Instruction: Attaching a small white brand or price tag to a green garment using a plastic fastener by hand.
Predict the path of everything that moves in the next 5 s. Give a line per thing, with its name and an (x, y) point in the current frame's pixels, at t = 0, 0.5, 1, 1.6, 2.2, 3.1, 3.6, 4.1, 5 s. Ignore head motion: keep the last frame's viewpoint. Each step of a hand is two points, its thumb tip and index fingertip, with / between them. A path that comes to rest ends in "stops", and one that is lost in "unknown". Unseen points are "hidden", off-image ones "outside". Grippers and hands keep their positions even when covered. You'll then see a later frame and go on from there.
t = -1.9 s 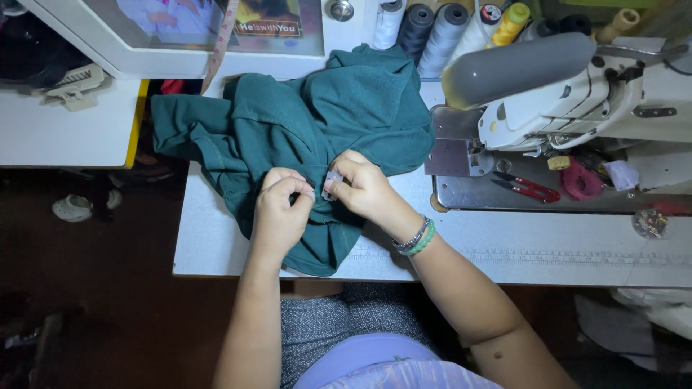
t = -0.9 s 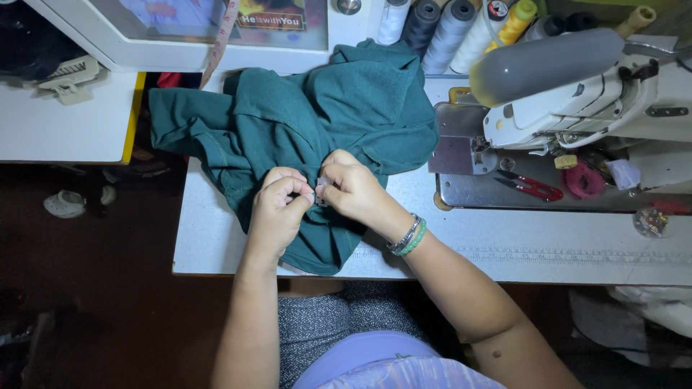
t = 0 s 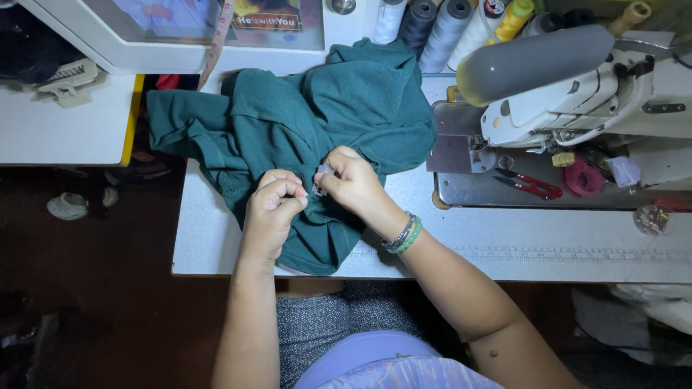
silver razor blade: (321, 180) (321, 185) (340, 168) (321, 186) (328, 179) (320, 186) (320, 185) (325, 179) (317, 185)
right hand: (320, 175)/(325, 182) (319, 181)/(322, 185) (332, 163)/(337, 176) (316, 181)/(322, 187) (325, 175)/(329, 182) (316, 182)/(322, 186) (317, 181)/(321, 186) (321, 173)/(326, 182) (314, 179)/(321, 186)

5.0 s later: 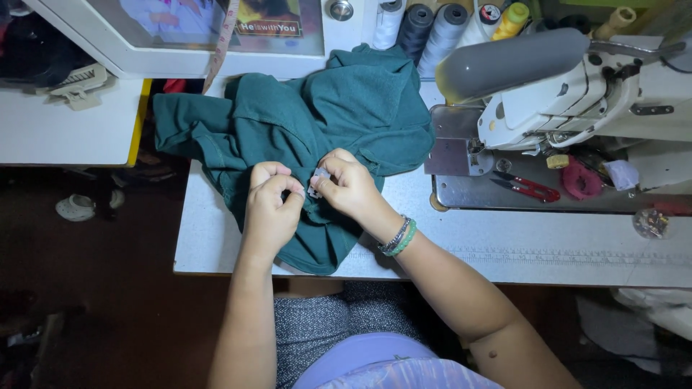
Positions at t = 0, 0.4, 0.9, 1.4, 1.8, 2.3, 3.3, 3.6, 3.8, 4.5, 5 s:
silver razor blade: (318, 183) (315, 184) (317, 186) (323, 172) (343, 162) (397, 227) (357, 249) (325, 181) (316, 179) (316, 186) (314, 190)
left hand: (295, 191)/(298, 194) (296, 191)/(299, 197) (293, 194)/(297, 199) (290, 197)/(293, 201) (281, 209)/(284, 207) (346, 293)/(337, 249) (332, 258)/(333, 269) (310, 207)/(300, 207) (299, 204)/(296, 205) (291, 197)/(293, 200) (292, 198)/(293, 202)
right hand: (314, 177)/(321, 184) (311, 180)/(317, 185) (311, 182)/(317, 185) (318, 167)/(323, 176) (342, 152)/(342, 162) (398, 224)/(400, 227) (354, 248)/(359, 254) (319, 176)/(323, 183) (311, 176)/(315, 182) (312, 181)/(316, 188) (309, 186)/(315, 190)

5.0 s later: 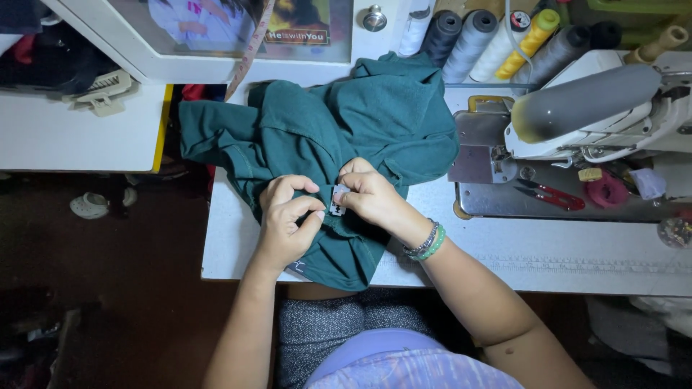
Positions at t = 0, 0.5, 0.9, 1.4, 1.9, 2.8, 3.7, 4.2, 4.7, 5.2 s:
silver razor blade: (339, 200) (338, 196) (338, 196) (339, 185) (340, 193) (332, 197) (337, 194) (333, 199) (330, 201) (329, 195)

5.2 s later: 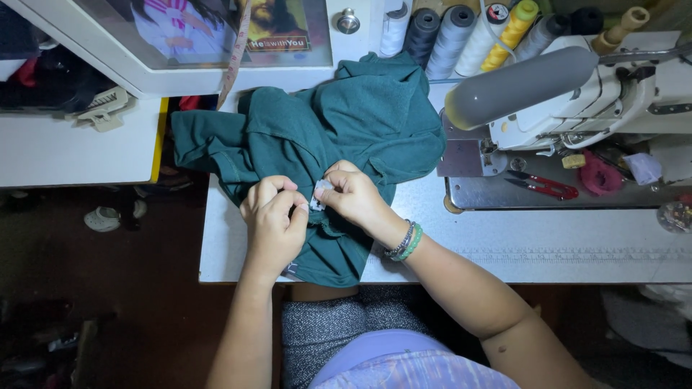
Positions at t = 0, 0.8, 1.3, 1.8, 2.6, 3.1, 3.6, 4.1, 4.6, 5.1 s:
silver razor blade: (320, 196) (320, 194) (324, 189) (332, 178) (325, 200) (328, 199) (327, 202) (332, 211) stops
left hand: (300, 208)/(301, 211) (301, 210)/(303, 213) (296, 211)/(298, 218) (301, 209)/(299, 189) (322, 216)/(300, 192) (317, 217)/(300, 194) (317, 219)/(299, 197) (327, 225)/(305, 195) (334, 227)/(307, 193) (337, 228)/(309, 192)
right hand: (317, 191)/(324, 197) (319, 189)/(324, 196) (320, 184)/(326, 193) (326, 171)/(331, 182) (323, 193)/(331, 203) (324, 198)/(321, 185) (325, 202)/(326, 189) (334, 207)/(340, 206) (333, 202)/(344, 207) (328, 208)/(343, 212)

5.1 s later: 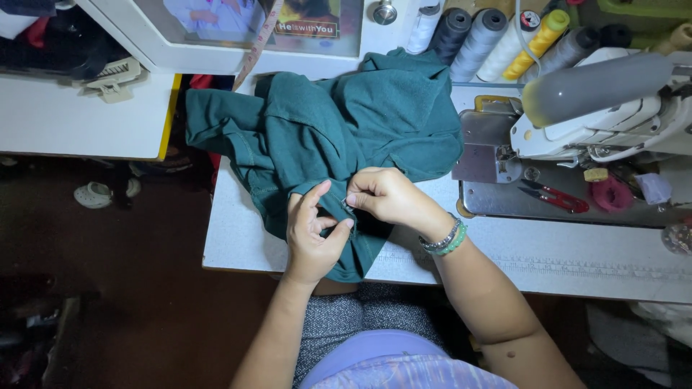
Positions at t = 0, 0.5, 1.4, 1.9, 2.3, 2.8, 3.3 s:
silver razor blade: (349, 202) (347, 201) (345, 201) (344, 198) (343, 196) (343, 191) (342, 185)
right hand: (343, 198)/(357, 204) (343, 193)/(353, 202) (343, 191)/(351, 200) (340, 197)/(348, 204) (344, 185)/(351, 194) (345, 179)/(350, 188) (347, 174)/(354, 186)

